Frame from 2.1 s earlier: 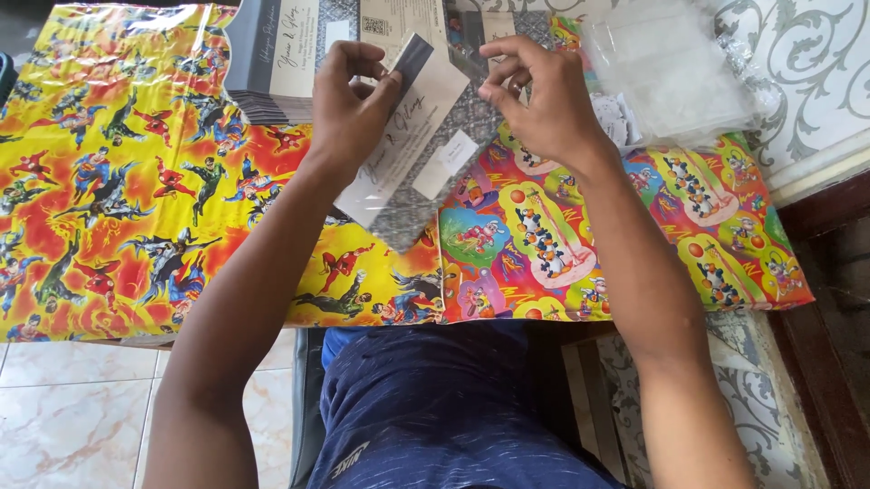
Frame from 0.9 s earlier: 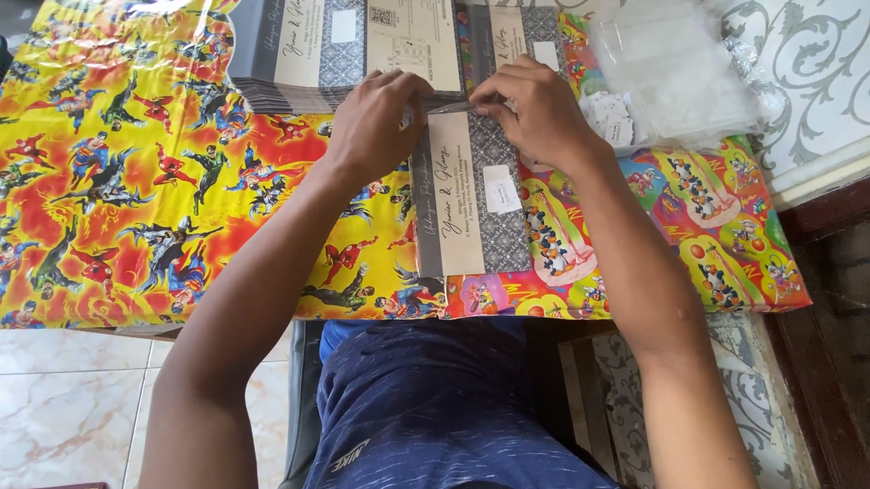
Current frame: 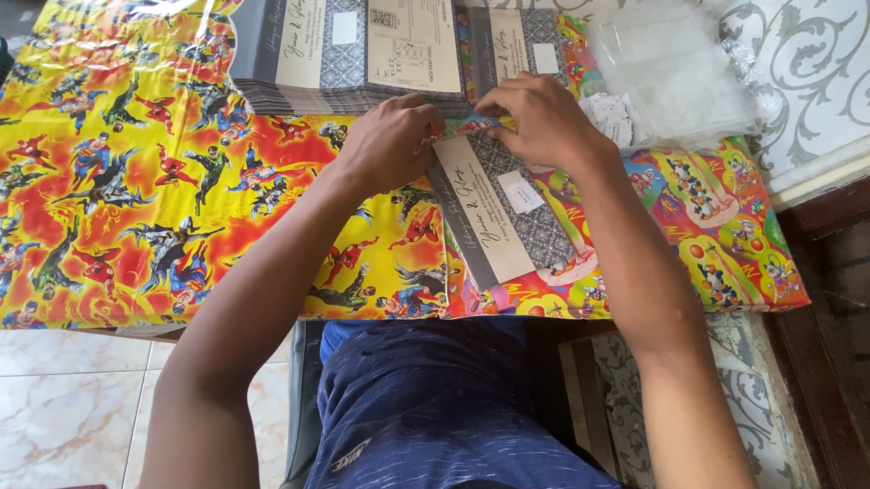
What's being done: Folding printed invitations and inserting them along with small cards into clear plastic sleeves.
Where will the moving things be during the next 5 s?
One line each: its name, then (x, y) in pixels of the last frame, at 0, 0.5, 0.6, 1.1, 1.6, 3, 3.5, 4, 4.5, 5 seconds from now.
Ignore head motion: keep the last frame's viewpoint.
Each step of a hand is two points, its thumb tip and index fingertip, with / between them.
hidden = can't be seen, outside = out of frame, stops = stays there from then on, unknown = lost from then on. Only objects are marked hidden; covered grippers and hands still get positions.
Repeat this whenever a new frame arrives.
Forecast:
folded invitation in clear plastic sleeve: (500, 204) (500, 204) (500, 204) (500, 204) (500, 205) (504, 203) (515, 199) (518, 201) (516, 202) (517, 193)
left hand: (422, 145)/(439, 129) (421, 145)/(445, 131) (422, 142)/(446, 131) (429, 143)/(445, 139) (428, 144)/(439, 148) (422, 169)/(432, 170) (442, 188)/(455, 190) (438, 178)/(447, 190) (440, 186)/(440, 193) (437, 185)/(440, 193)
right hand: (492, 137)/(477, 108) (498, 132)/(479, 129) (498, 133)/(479, 129) (498, 133)/(478, 131) (501, 136)/(479, 135) (537, 151)/(491, 137) (453, 149)/(491, 130) (446, 160)/(488, 156) (436, 167)/(484, 160) (478, 124)/(516, 133)

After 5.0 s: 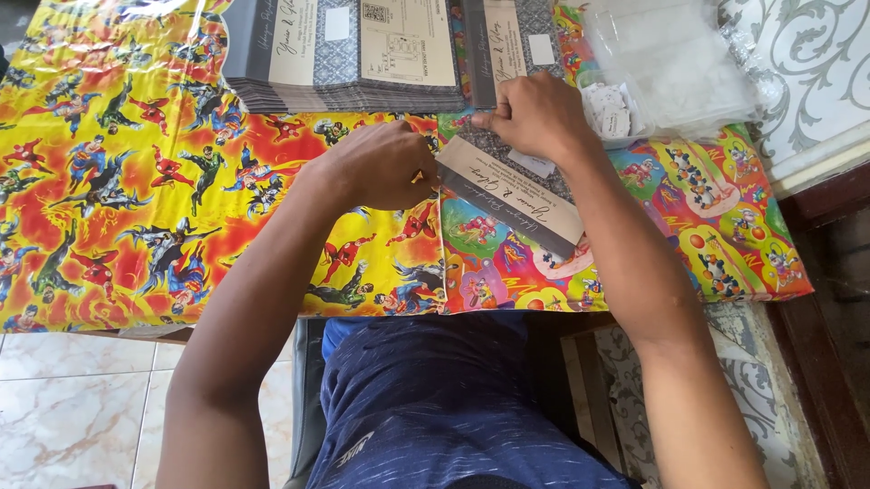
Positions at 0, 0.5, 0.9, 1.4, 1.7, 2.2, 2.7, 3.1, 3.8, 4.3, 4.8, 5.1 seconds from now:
right hand: (473, 118)/(512, 126) (480, 115)/(514, 121) (481, 112)/(517, 118) (446, 154)/(493, 142) (428, 172)/(475, 161) (465, 134)/(506, 141) (479, 123)/(508, 132) (440, 165)/(478, 159) (430, 173)/(474, 165) (432, 168)/(480, 163) (478, 120)/(513, 136) (473, 127)/(508, 138)

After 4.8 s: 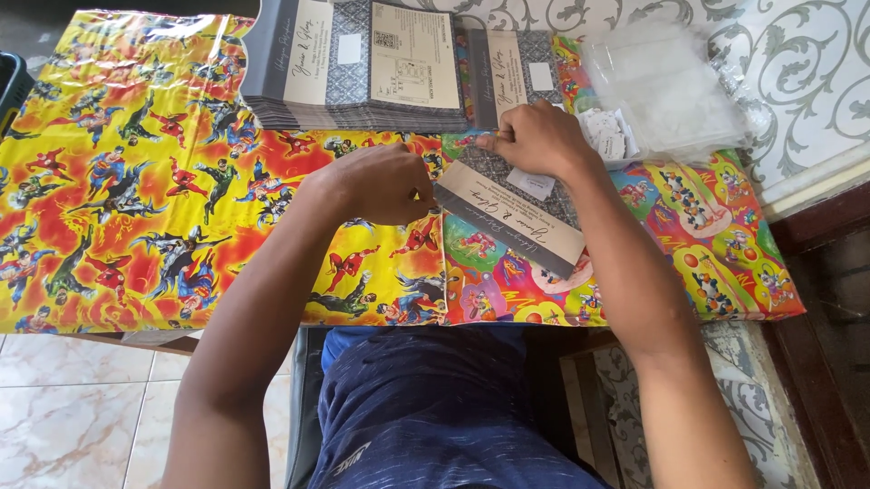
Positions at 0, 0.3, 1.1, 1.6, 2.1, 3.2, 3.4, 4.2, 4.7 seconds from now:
folded invitation in clear plastic sleeve: (517, 201) (516, 202) (516, 216) (515, 204) (517, 202) (516, 203) (518, 203) (518, 221) (516, 218)
right hand: (480, 140)/(514, 156) (475, 147)/(508, 158) (435, 195)/(475, 187) (469, 147)/(509, 160) (484, 141)/(512, 156) (476, 139)/(509, 159) (477, 138)/(509, 156) (439, 192)/(472, 194) (444, 182)/(480, 189)

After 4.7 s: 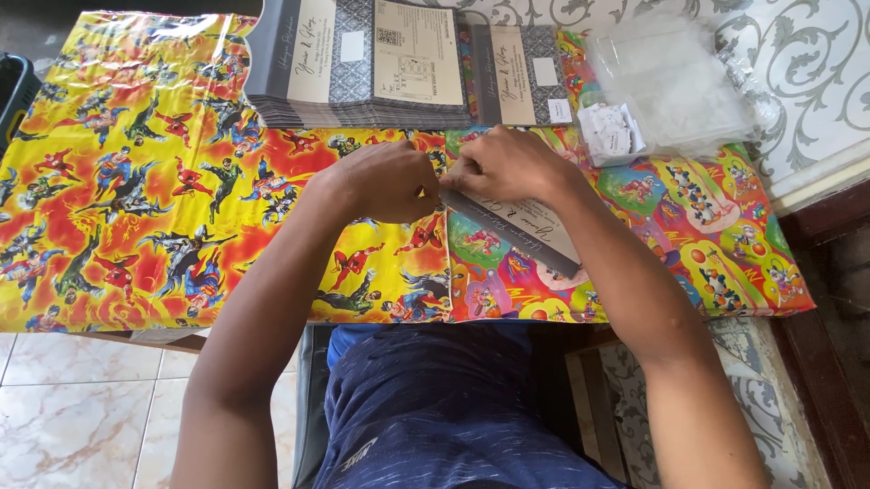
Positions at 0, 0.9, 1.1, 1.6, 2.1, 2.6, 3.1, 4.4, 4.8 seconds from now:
folded invitation in clear plastic sleeve: (521, 213) (526, 192) (525, 137) (481, 70) (472, 97) (469, 116) (475, 73) (473, 70) (482, 62)
left hand: (439, 203)/(433, 210) (422, 181)/(449, 184) (445, 143)/(424, 112) (406, 80)/(400, 63) (398, 51)/(389, 40) (390, 50)/(396, 46) (420, 81)/(400, 92) (441, 97)/(412, 86) (419, 78)/(389, 29)
right hand: (448, 178)/(484, 185) (500, 124)/(502, 137) (542, 51)/(549, 63) (553, 50)/(574, 24) (529, 80)/(528, 51) (515, 119)/(515, 106) (523, 63)/(531, 32) (507, 65)/(512, 47) (544, 49)/(565, 19)

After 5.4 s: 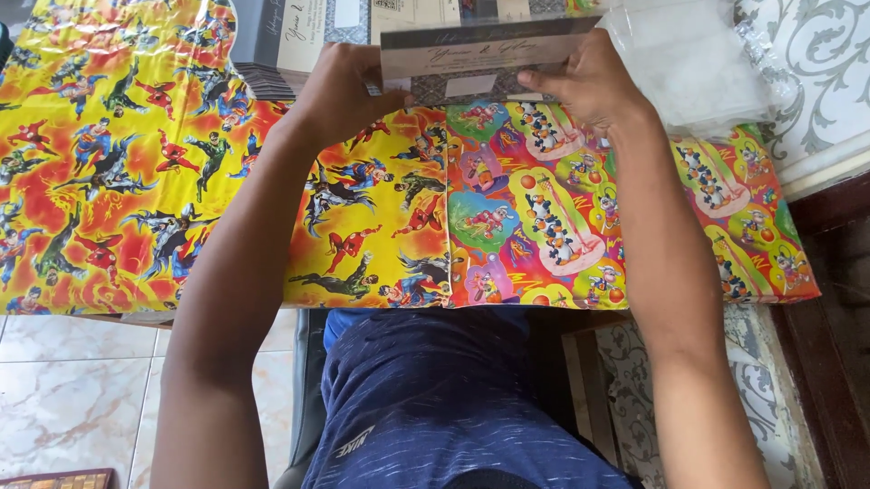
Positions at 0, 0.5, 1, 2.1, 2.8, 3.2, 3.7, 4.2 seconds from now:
folded invitation in clear plastic sleeve: (478, 64) (475, 70) (465, 77) (458, 48) (448, 40) (447, 41) (545, 34) (532, 35)
left hand: (407, 95)/(412, 64) (404, 93)/(410, 64) (408, 91)/(407, 78) (414, 59)/(401, 55) (405, 41)/(407, 38) (401, 36)/(404, 34) (381, 18)/(388, 27) (380, 19)/(387, 28)
right hand: (519, 80)/(516, 58) (510, 85)/(505, 66) (505, 91)/(502, 83) (493, 55)/(502, 67) (497, 53)/(494, 27) (493, 61)/(499, 23) (582, 28)/(597, 13) (569, 41)/(563, 38)

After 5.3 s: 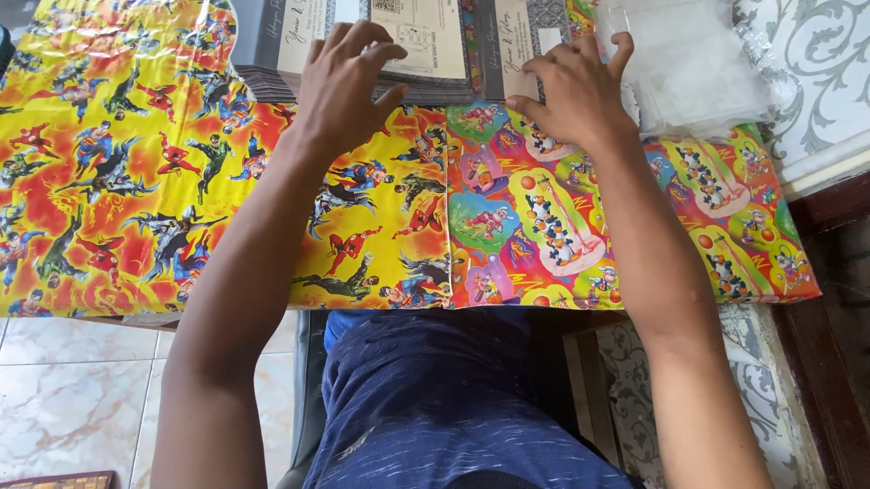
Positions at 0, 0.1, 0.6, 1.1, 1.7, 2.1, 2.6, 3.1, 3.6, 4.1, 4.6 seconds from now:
folded invitation in clear plastic sleeve: (525, 37) (525, 36) (525, 83) (525, 83) (525, 83) (525, 83) (525, 83) (525, 83) (525, 83) (525, 83) hidden
printed grey and cream invitation: (353, 19) (353, 19) (355, 17) (405, 11) (438, 12) (432, 12) (449, 19) (457, 32) (448, 26) outside (440, 51)
left hand: (410, 91)/(401, 52) (405, 89)/(399, 58) (377, 62)/(393, 58) (408, 22)/outside (392, 25)/outside outside (349, 13)/outside (378, 59)/(370, 17) (360, 38)/(352, 23) outside/(376, 3) (376, 42)/(373, 9)
right hand: (507, 100)/(529, 71) (501, 106)/(528, 63) (467, 97)/(479, 36) (517, 30)/(505, 26) outside outside (568, 3)/outside (545, 34)/(537, 8) (530, 57)/(525, 15) (527, 42)/outside (516, 56)/(539, 2)

